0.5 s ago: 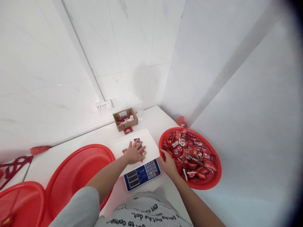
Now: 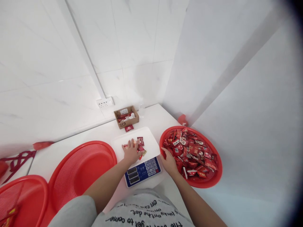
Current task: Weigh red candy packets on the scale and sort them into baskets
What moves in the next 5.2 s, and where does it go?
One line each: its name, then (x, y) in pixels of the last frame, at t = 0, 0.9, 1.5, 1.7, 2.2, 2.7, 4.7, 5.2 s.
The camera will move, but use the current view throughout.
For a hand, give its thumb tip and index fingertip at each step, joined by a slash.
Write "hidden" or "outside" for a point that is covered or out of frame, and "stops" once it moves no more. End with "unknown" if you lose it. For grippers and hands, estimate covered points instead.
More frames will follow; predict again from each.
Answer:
bunch of red and white candy packets: (126, 146) (129, 147) (109, 145) (97, 155) (106, 175) stops
bunch of red and orange candy packets: (141, 147) (141, 147) (141, 147) (141, 147) (141, 147) (140, 147) (103, 186) (103, 186)
left hand: (144, 151)/(139, 140) (133, 151)/(136, 141) (112, 138)/(107, 133) (101, 146)/(96, 141) (142, 156)/(139, 143) (143, 147)/(143, 145) unknown

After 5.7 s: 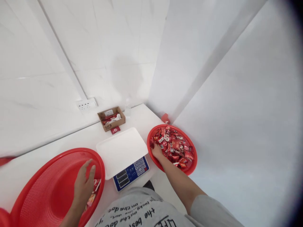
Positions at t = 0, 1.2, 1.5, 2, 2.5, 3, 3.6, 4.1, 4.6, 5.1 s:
small red candy packet: hidden hidden (154, 141) (123, 143) (121, 139) (122, 143) (115, 151) stops
red candy packet with yellow print: hidden hidden (157, 150) (138, 151) (132, 150) (132, 149) (125, 152) stops
left hand: (93, 165)/(92, 160) (126, 160)/(125, 157) (126, 162)/(127, 160) (121, 167)/(123, 162) (123, 147)/(123, 139) (128, 149)/(124, 141) (129, 157)/(127, 148) unknown

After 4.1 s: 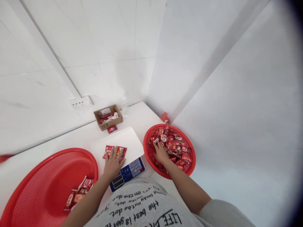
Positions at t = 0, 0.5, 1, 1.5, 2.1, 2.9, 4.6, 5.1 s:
red candy packet with yellow print: (121, 153) (121, 153) (121, 153) (121, 153) (121, 153) (119, 160) hidden hidden
small red packet with white label: hidden hidden hidden hidden hidden (135, 143) (123, 149) (125, 153)
right hand: (155, 154)/(154, 144) (150, 148)/(151, 139) (151, 156)/(148, 148) (151, 153)/(148, 150) (151, 152)/(149, 152) (130, 145)/(129, 142) (151, 152)/(148, 147) (154, 152)/(150, 148)

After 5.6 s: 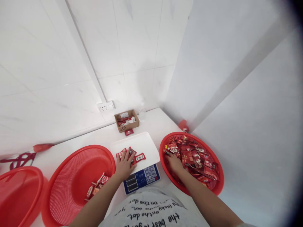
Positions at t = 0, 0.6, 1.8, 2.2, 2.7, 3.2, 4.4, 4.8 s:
red candy packet with yellow characters: hidden hidden (145, 152) (140, 151) (140, 154) (138, 153) (136, 151) (136, 151)
left hand: (135, 164)/(135, 153) (135, 164)/(137, 154) (139, 162)/(138, 150) (136, 163)/(131, 149) (142, 162)/(140, 149) (141, 158)/(136, 145) (138, 155)/(134, 144) (138, 155)/(132, 145)
right hand: (169, 160)/(164, 157) (180, 156)/(171, 150) (152, 156)/(148, 150) (146, 154)/(144, 153) (156, 163)/(153, 155) stops

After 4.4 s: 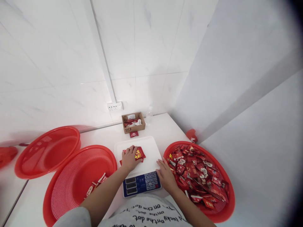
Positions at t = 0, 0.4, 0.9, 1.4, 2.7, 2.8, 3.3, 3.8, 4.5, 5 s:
red candy packet with yellow characters: (139, 154) (139, 154) (140, 154) (141, 152) (144, 160) (145, 160) (145, 162) (147, 159) (145, 153) (144, 148)
left hand: (141, 158)/(137, 147) (141, 158)/(135, 147) (136, 170)/(140, 152) (144, 159)/(142, 148) (149, 165)/(146, 150) (149, 164)/(146, 149) (145, 167)/(146, 152) (148, 166)/(148, 151) (147, 164)/(148, 151) (148, 159)/(147, 147)

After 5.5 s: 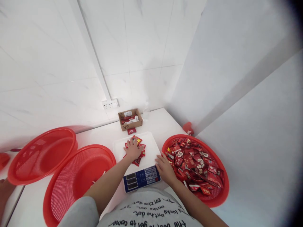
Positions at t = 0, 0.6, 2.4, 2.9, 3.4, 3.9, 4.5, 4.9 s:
large red mesh basket: (80, 185) (80, 185) (80, 185) (80, 185) (14, 206) (1, 201) stops
small red mesh basket: (43, 156) (43, 156) (53, 152) (83, 143) (83, 143) (83, 143) (81, 161) (81, 160)
left hand: (143, 146)/(136, 139) (135, 151)/(131, 142) (85, 149)/(85, 146) (94, 177)/(93, 164) (71, 188)/(72, 169) (83, 166)/(84, 160) (98, 180)/(99, 179) (89, 186)/(91, 184)
right hand: (157, 163)/(154, 161) (157, 164)/(154, 161) (159, 160)/(160, 153) (159, 160)/(161, 153) stops

